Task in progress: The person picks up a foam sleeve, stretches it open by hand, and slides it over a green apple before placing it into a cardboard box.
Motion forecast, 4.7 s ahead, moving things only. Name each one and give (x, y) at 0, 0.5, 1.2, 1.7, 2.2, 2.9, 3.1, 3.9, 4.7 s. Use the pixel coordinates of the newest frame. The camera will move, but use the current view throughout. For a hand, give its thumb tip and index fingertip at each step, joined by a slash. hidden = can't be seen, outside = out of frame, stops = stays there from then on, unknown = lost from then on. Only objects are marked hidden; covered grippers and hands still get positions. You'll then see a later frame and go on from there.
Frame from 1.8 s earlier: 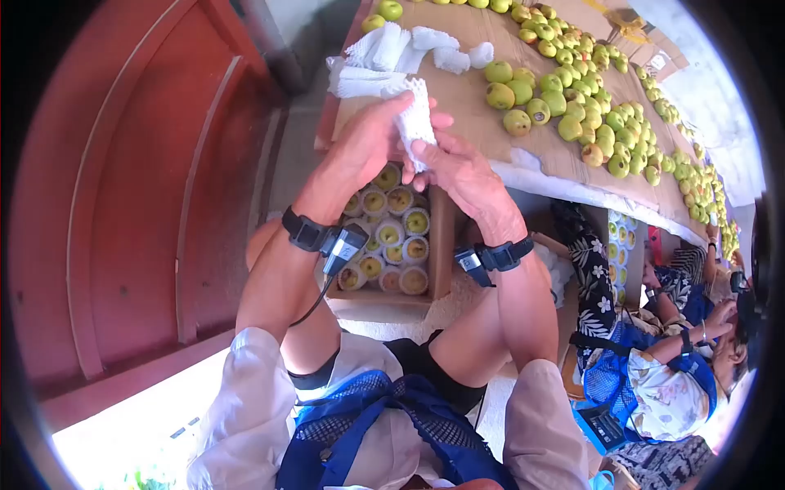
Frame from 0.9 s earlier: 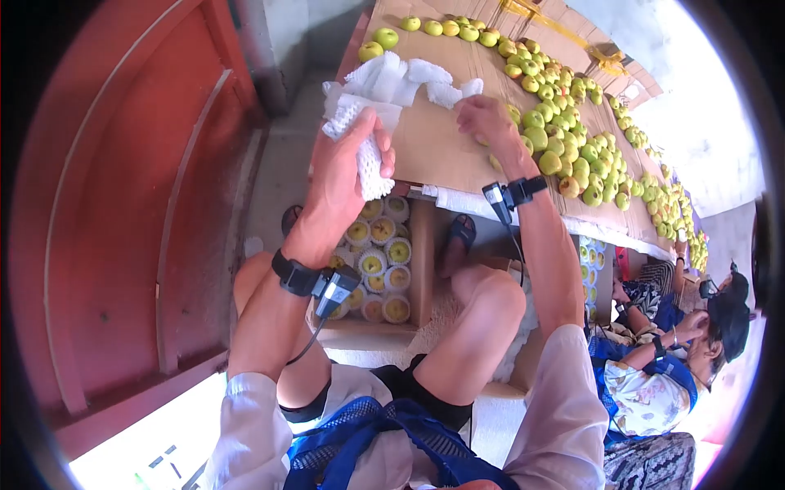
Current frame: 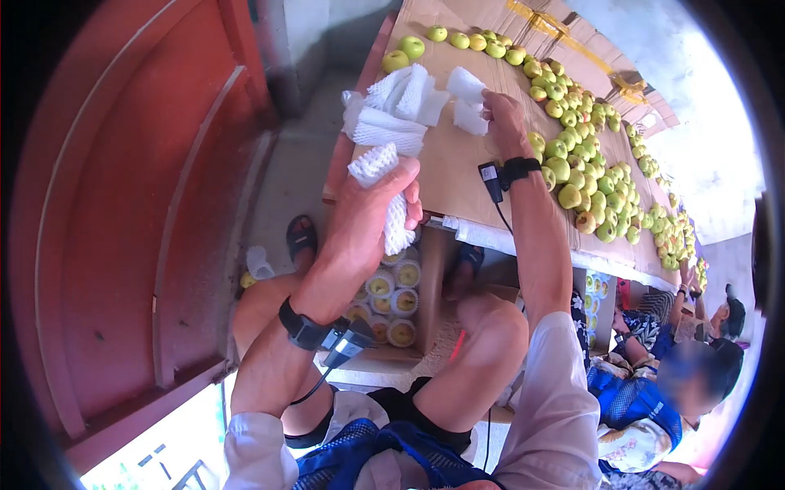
bundle of white foam sleeves: (390, 198) (379, 180) (400, 189) (394, 178) (402, 183) (471, 185) (496, 186) (483, 178) (442, 172)
white foam net sleeve: (466, 86) (463, 116) (475, 144) (444, 157) (461, 169) (502, 178) (505, 168) hidden hidden
left hand: (413, 165)/(413, 162) (402, 150)/(399, 144) (429, 167)/(422, 159) (429, 159)/(417, 138) (439, 181)/(434, 155) (482, 205)/(477, 182) (495, 205)/(489, 181) (444, 215)/(434, 199) (383, 221)/(378, 213)
right hand: (485, 92)/(482, 98) (497, 128)/(495, 137) (500, 164)/(493, 161) (470, 178)/(464, 167) (497, 168)/(480, 154) (510, 175)/(495, 166) (487, 202)/(498, 176) (530, 198)/(505, 177) (443, 176)/(470, 163)

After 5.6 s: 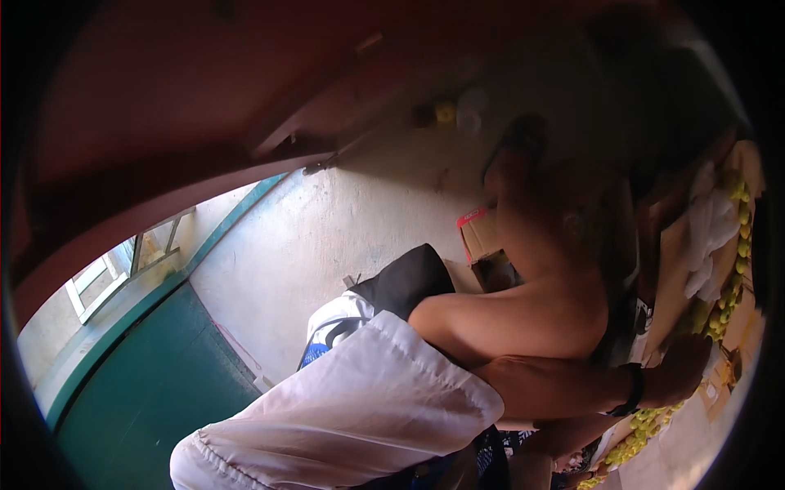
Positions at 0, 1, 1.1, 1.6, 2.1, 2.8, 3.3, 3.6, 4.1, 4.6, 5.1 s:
bundle of white foam sleeves: hidden (682, 359) (683, 364) (688, 385) (698, 355) (697, 348) (697, 347) (704, 345) (695, 358) (684, 352) (691, 335)
left hand: (680, 301)/(678, 294) (709, 357)/(705, 357) (712, 364)/(707, 364) (714, 393)/(720, 381) (722, 365)/(730, 343) (723, 357)/(728, 341) (722, 355)/(726, 341) (721, 361)/(723, 340) (689, 370)/(698, 355) (699, 362)/(706, 350) (708, 348)/(712, 334)
right hand: (695, 340)/(692, 344) (693, 378)/(701, 371) (697, 387)/(701, 380) (698, 376)/(706, 357) (695, 383)/(697, 374) (691, 402)/(689, 398) (689, 380)/(689, 367) (692, 384)/(687, 377) (692, 388)/(688, 376) (690, 397)/(688, 380) (681, 396)/(679, 389)

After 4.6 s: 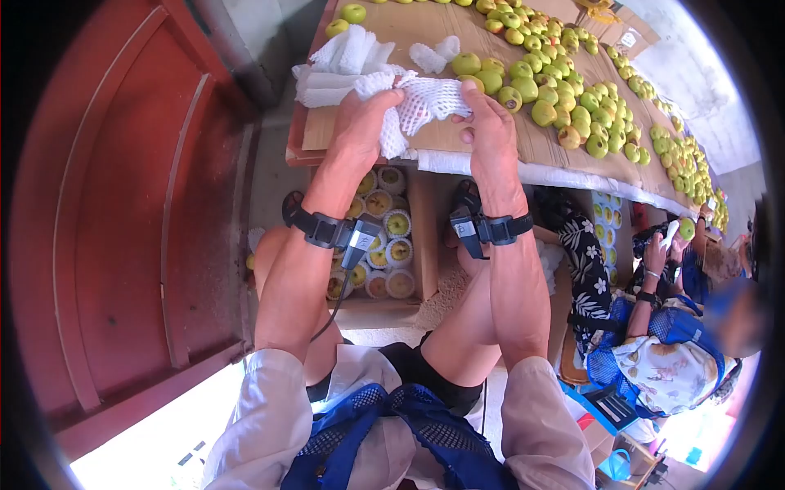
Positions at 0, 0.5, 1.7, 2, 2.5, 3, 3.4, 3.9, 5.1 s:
bundle of white foam sleeves: (386, 119) (364, 115) (366, 86) (384, 98) (370, 94) (369, 117) (358, 112) (351, 108) (351, 107)
white foam net sleeve: (432, 100) (416, 106) (415, 73) (437, 90) (429, 109) (428, 126) (414, 122) (416, 109) (413, 102)
left hand: (398, 90)/(400, 78) (378, 83)/(381, 75) (396, 85)/(386, 72) (416, 101)/(405, 94) (413, 94)/(398, 83) (405, 98)/(394, 79) (395, 101)/(384, 86) (384, 97)/(372, 88) (377, 85)/(368, 78)
right hand: (467, 84)/(455, 92) (447, 105)/(449, 110) (443, 95)/(453, 72) (448, 94)/(443, 75) (437, 92)/(441, 82) (436, 105)/(433, 95) (420, 133)/(418, 115) (440, 113)/(438, 98) (442, 110)/(437, 95)

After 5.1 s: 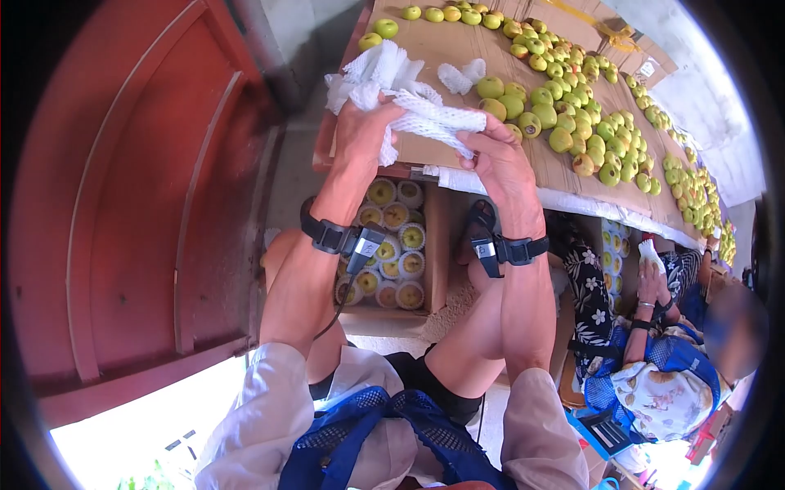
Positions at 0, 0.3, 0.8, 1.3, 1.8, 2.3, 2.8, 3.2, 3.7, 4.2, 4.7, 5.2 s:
bundle of white foam sleeves: (378, 122) (377, 123) (373, 107) (374, 114) (393, 131) (400, 150) (407, 146) (402, 132) (403, 133) (392, 140) (389, 135) (395, 134)
white foam net sleeve: (437, 122) (433, 126) (424, 135) (421, 131) (443, 110) (427, 124) (424, 135) hidden hidden hidden hidden hidden
left hand: (404, 104)/(396, 96) (402, 100)/(397, 89) (401, 106)/(398, 84) (403, 106)/(400, 97) (416, 117)/(417, 103) (413, 119)/(419, 97) (418, 109)/(424, 94) (394, 96)/(404, 90) (405, 96)/(409, 88) (406, 98)/(404, 95) (408, 99)/(403, 101) (424, 108)/(414, 116)
right hand: (464, 133)/(460, 118) (462, 141)/(456, 127) (452, 134)/(452, 114) (426, 144)/(434, 120) (442, 127)/(457, 115) (424, 134)/(439, 116) (422, 140)/(429, 118) (404, 151)/(423, 121) (405, 155)/(421, 124) (387, 164)/(399, 135) (379, 168)/(387, 149) (372, 162)/(382, 133)

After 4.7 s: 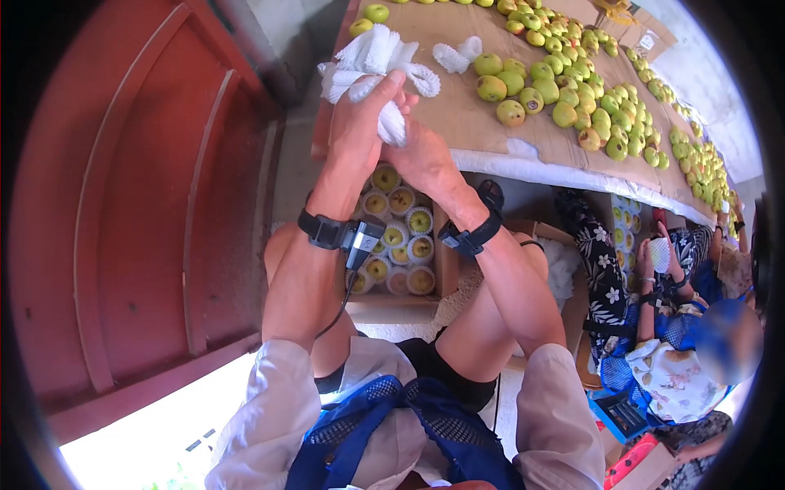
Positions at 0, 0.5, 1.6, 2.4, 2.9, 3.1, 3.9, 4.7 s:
bundle of white foam sleeves: (386, 116) (392, 114) (380, 159) (342, 117) (311, 113) (310, 114) (357, 115) (360, 117)
white foam net sleeve: (422, 80) (422, 80) (422, 80) (422, 80) (422, 80) (416, 72) (416, 78) (417, 96)
left hand: (401, 78)/(397, 81) (419, 86)/(409, 95) (372, 68)/(376, 109) (364, 87)/(360, 87) (325, 78)/(321, 81) (323, 78)/(319, 81) (386, 87)/(377, 79) (381, 108)/(375, 95)
right hand: (380, 150)/(387, 131) (371, 144)/(380, 115) (375, 196)/(399, 206) (344, 172)/(343, 157) (409, 101)/(409, 89) (415, 99)/(414, 82) (437, 80)/(436, 59) (449, 87)/(437, 66)

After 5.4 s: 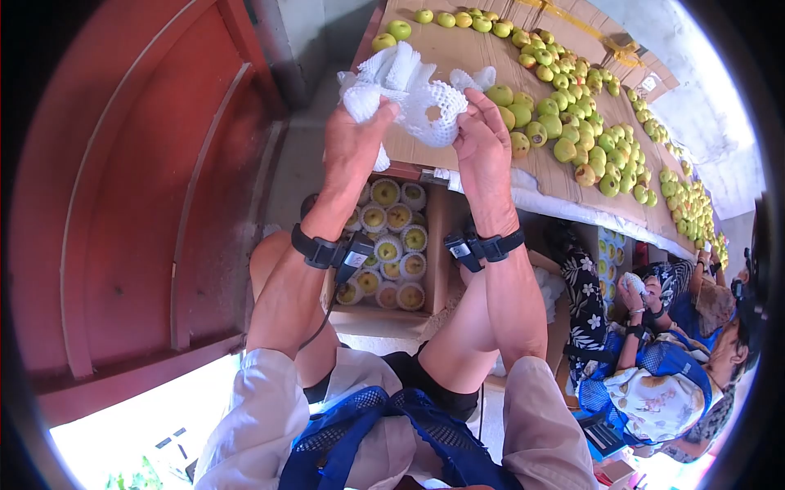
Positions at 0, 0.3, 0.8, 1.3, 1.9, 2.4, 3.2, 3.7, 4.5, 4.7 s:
bundle of white foam sleeves: (367, 120) (384, 132) (376, 126) (387, 133) (390, 137) (415, 128) (422, 135) (444, 164) (414, 126) (400, 137)
white foam net sleeve: (433, 114) (438, 111) (417, 114) (432, 122) (453, 130) (471, 115) (474, 103) (474, 105) (484, 121) (483, 128)
left hand: (396, 108)/(388, 101) (417, 114)/(412, 107) (401, 105)/(397, 93) (411, 113)/(410, 99) (414, 113)/(414, 111) (435, 140)/(431, 118) (416, 133)/(419, 112) (433, 160)/(451, 136) (433, 133)/(420, 113) (430, 134)/(421, 121)
right hand: (464, 118)/(468, 93) (458, 120)/(465, 95) (450, 126)/(457, 109) (443, 125)/(439, 116) (477, 121)/(469, 115) (483, 121)/(479, 116) (490, 113)/(469, 106) (472, 116)/(472, 112) (482, 116)/(478, 112) (492, 116)/(488, 114)

